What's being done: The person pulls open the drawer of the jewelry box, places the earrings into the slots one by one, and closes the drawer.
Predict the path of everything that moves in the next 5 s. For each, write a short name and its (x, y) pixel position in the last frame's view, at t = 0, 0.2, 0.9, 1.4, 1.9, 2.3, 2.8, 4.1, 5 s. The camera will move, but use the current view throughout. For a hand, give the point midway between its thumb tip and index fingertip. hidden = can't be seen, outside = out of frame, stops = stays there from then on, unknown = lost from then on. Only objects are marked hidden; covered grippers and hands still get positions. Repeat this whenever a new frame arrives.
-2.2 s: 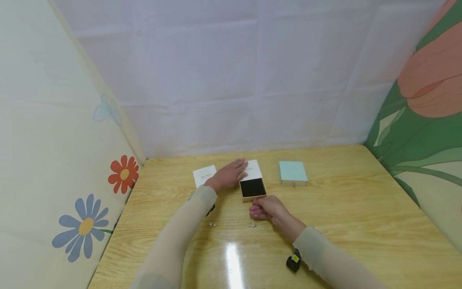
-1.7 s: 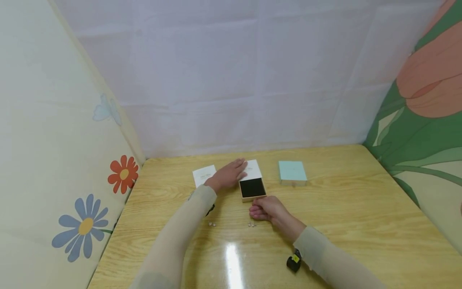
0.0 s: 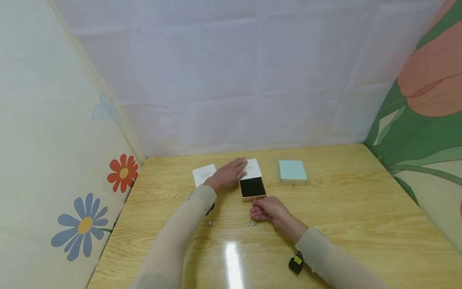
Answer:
right hand: (257, 206) (258, 206) (260, 207) (257, 211) (255, 217) (258, 223) (258, 225) (258, 227) (257, 220)

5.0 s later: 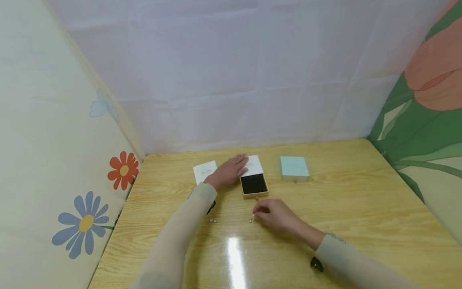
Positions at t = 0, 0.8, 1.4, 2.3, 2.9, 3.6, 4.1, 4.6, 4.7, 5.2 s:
small silver earring: (253, 217) (254, 210) (255, 204) (257, 193) (257, 186) stops
right hand: (258, 217) (258, 209) (259, 203) (261, 192) (261, 185) stops

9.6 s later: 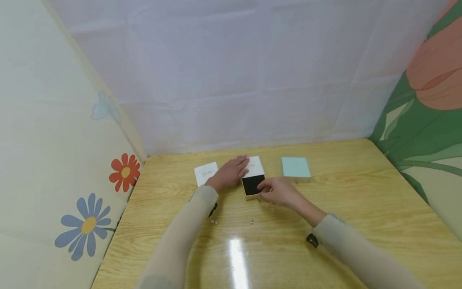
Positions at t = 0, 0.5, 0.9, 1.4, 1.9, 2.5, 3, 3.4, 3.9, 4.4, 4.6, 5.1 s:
small silver earring: (252, 222) (252, 222) (252, 222) (252, 222) (252, 222) (251, 223) (251, 226) (251, 226) (249, 222) (250, 213) (251, 210) (252, 203)
right hand: (261, 194) (260, 203) (259, 213) (257, 222) (256, 225) (255, 227) (256, 228) (255, 228) (256, 226) (256, 217) (257, 214) (257, 208)

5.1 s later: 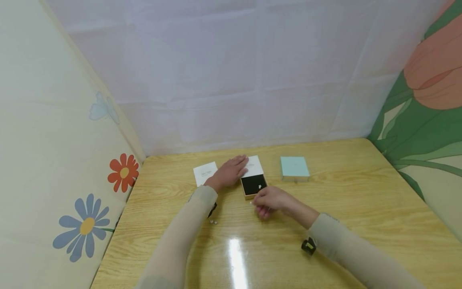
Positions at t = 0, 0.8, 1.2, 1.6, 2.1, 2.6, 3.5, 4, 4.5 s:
small silver earring: (251, 202) (252, 190) (251, 189) stops
right hand: (257, 207) (258, 194) (257, 192) stops

